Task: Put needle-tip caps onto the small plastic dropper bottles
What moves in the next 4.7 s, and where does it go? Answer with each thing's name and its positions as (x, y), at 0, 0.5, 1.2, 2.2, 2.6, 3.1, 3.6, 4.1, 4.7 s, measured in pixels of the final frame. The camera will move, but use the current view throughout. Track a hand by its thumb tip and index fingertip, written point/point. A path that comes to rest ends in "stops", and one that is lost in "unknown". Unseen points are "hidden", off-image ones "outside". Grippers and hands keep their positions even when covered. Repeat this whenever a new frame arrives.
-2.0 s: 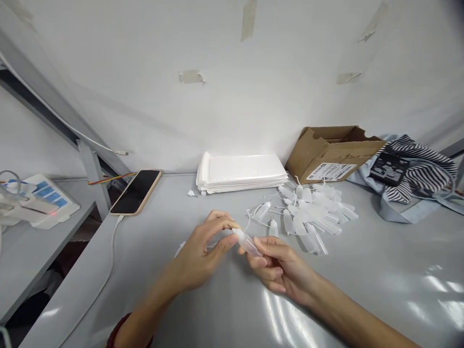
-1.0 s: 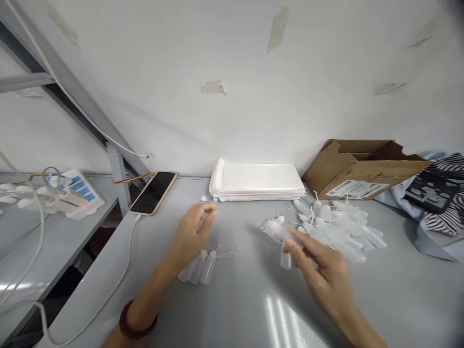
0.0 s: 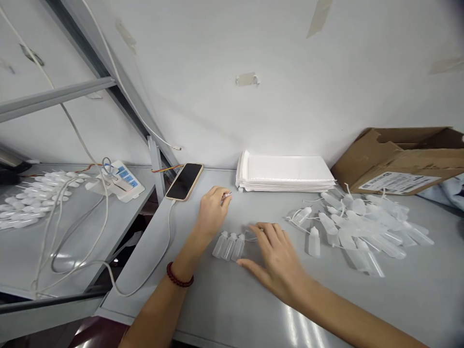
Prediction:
translucent dropper bottle: (239, 247) (245, 245) (268, 245) (270, 236) (276, 230) (274, 231) (276, 237) (279, 236) (278, 240)
white needle-tip cap: (226, 194) (244, 203) (265, 230) (264, 222) (264, 222) (265, 221) (266, 228) stops
left hand: (230, 196)/(233, 195) (246, 203)/(244, 202) (267, 218)/(265, 221) (263, 214)/(262, 209) (265, 216)/(262, 210) (266, 214)/(266, 213) (267, 216)/(257, 235) (269, 225)/(270, 230) (269, 218)/(260, 239)
right hand: (241, 259)/(248, 231) (244, 256)/(244, 233) (275, 257)/(267, 228) (275, 247)/(272, 233) (281, 239)/(275, 230) (280, 233)/(281, 253) (283, 242)/(280, 236) (287, 226)/(291, 251) (286, 243)/(281, 242)

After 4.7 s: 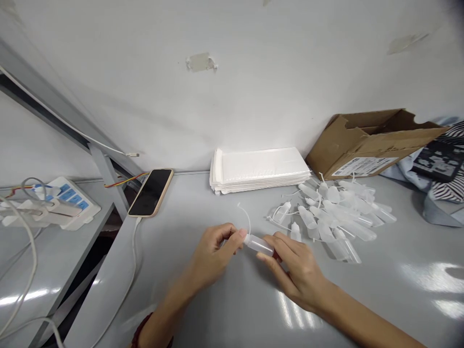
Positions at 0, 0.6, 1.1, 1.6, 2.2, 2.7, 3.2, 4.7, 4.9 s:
translucent dropper bottle: (259, 246) (261, 240) (289, 219) (284, 226) stops
translucent dropper bottle: hidden hidden (209, 263) (209, 263) (209, 263) (216, 263) (267, 267) (265, 242) (268, 244)
white needle-tip cap: (246, 239) (248, 235) hidden hidden (291, 218) stops
white needle-tip cap: hidden hidden hidden (218, 204) (214, 211) (213, 212) (254, 242) stops
left hand: (245, 228)/(238, 252) (244, 235)/(248, 240) (211, 207)/(219, 197) (215, 209)/(221, 204) (214, 213)/(217, 211) (217, 215)/(217, 214) (254, 238)/(260, 244) (254, 237)/(255, 242) (254, 237)/(255, 247)
right hand: (265, 253)/(260, 251) (265, 239)/(274, 260) (290, 222)/(291, 214) (272, 237)/(279, 231) (206, 292)/(215, 254) (212, 278)/(212, 249) (267, 293)/(253, 241) (274, 242)/(267, 245) (275, 252)/(267, 241)

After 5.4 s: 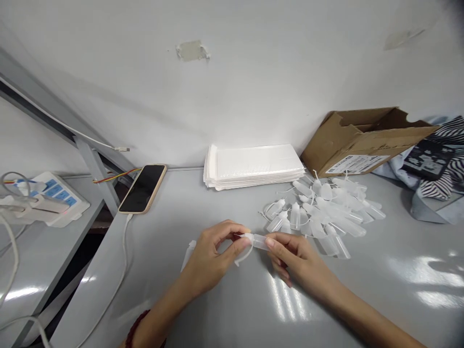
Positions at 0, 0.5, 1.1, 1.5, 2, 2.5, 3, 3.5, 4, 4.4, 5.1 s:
translucent dropper bottle: (259, 242) (262, 246) (262, 245) (263, 249) (262, 249) (291, 216) (300, 217) (304, 221) stops
translucent dropper bottle: (188, 256) (188, 256) (188, 256) (188, 256) (188, 256) (188, 256) (188, 256) (188, 256) (209, 262) (269, 249) (266, 245)
white needle-tip cap: (248, 238) (248, 242) (250, 241) (249, 245) (250, 244) (278, 207) hidden hidden hidden hidden hidden
white needle-tip cap: hidden hidden hidden hidden hidden hidden (202, 195) (194, 202) (196, 204) (237, 231) (245, 240)
left hand: (248, 238)/(252, 240) (247, 233)/(241, 258) (252, 244)/(255, 246) (248, 235)/(243, 255) (248, 237)/(245, 253) (206, 198)/(209, 200) (207, 196)/(207, 195) (198, 201)/(194, 199) (199, 203)/(200, 200) (239, 232)/(244, 226) (247, 238)/(250, 240)
right hand: (265, 239)/(272, 259) (268, 254)/(262, 242) (267, 240)/(274, 264) (267, 257)/(261, 251) (269, 257)/(263, 253) (297, 227)/(295, 214) (300, 217)/(294, 207) (197, 267)/(204, 243) (207, 283)/(199, 250) (280, 271)/(262, 229) (281, 246)/(262, 235)

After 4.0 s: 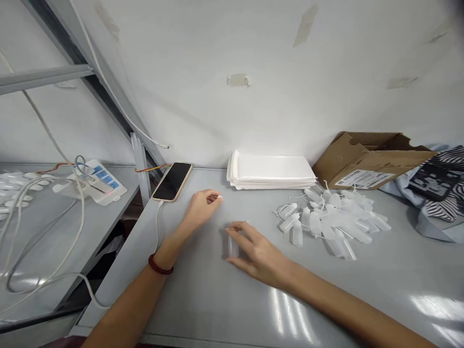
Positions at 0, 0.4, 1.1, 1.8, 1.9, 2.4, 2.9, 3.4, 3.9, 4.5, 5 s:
translucent dropper bottle: (233, 245) (288, 233) (285, 232) (277, 229) (278, 230) (278, 230) (280, 231) (279, 233) (278, 240) (275, 238) (274, 239)
white needle-tip cap: (220, 197) (259, 219) (267, 227) (265, 224) (265, 224) (264, 224) (266, 228) (266, 226) (268, 233) stops
left hand: (223, 196)/(222, 195) (262, 219)/(265, 217) (269, 224)/(270, 228) (266, 226)/(268, 224) (267, 227)/(269, 225) (267, 226)/(266, 224) (269, 230)/(271, 228) (268, 230)/(270, 227) (267, 237)/(275, 234) (270, 233)/(269, 230) (269, 238)/(271, 235)
right hand: (230, 261)/(225, 233) (299, 247)/(283, 217) (300, 231)/(282, 222) (286, 225)/(274, 229) (287, 224)/(276, 234) (289, 225)/(279, 228) (284, 232)/(276, 237) (280, 234)/(271, 239) (280, 233)/(277, 255) (279, 238)/(276, 256) (280, 239)/(279, 258)

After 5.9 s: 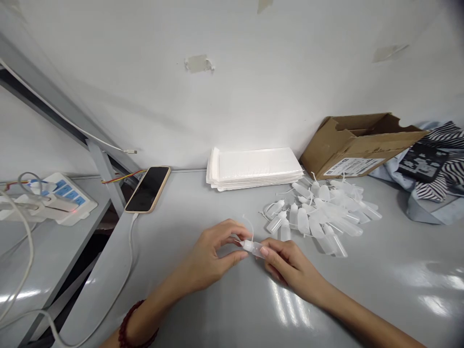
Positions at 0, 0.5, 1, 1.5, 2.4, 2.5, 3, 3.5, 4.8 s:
translucent dropper bottle: (254, 248) (257, 251) (257, 251) (258, 249) (262, 254) (261, 250) (264, 234) (269, 234) (265, 252)
white needle-tip cap: (245, 245) (246, 248) (248, 249) (248, 245) (249, 249) (249, 246) (260, 224) (262, 223) (252, 244)
left hand: (247, 253)/(253, 241) (250, 246)/(249, 251) (250, 244)/(243, 259) (251, 248)/(247, 257) (251, 252)/(256, 256) (250, 250)/(255, 247) (243, 240)/(248, 232) (234, 227)/(235, 223) (241, 238)/(238, 233)
right hand: (259, 248)/(266, 271) (259, 255)/(255, 261) (261, 251)/(262, 264) (262, 242)/(265, 265) (261, 244)/(269, 269) (260, 244)/(267, 266) (263, 239)/(260, 252) (271, 237)/(267, 251) (266, 255)/(250, 253)

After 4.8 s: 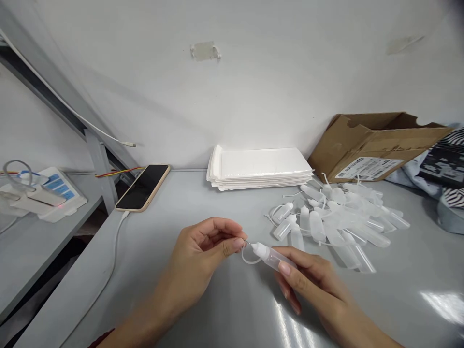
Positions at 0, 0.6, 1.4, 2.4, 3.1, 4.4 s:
translucent dropper bottle: (274, 258) (274, 257) (276, 258) (276, 256) (274, 256) (231, 223)
white needle-tip cap: (257, 248) (259, 247) (261, 251) (262, 250) (260, 251) (220, 220)
left hand: (245, 239)/(240, 233) (245, 239)/(240, 233) (245, 241)/(244, 242) (244, 242)/(246, 253) (246, 246)/(249, 257) (212, 217)/(209, 230)
right hand: (276, 262)/(255, 260) (280, 258)/(257, 256) (279, 258)/(260, 264) (281, 254)/(263, 258) (275, 255)/(259, 259) (276, 254)/(266, 247)

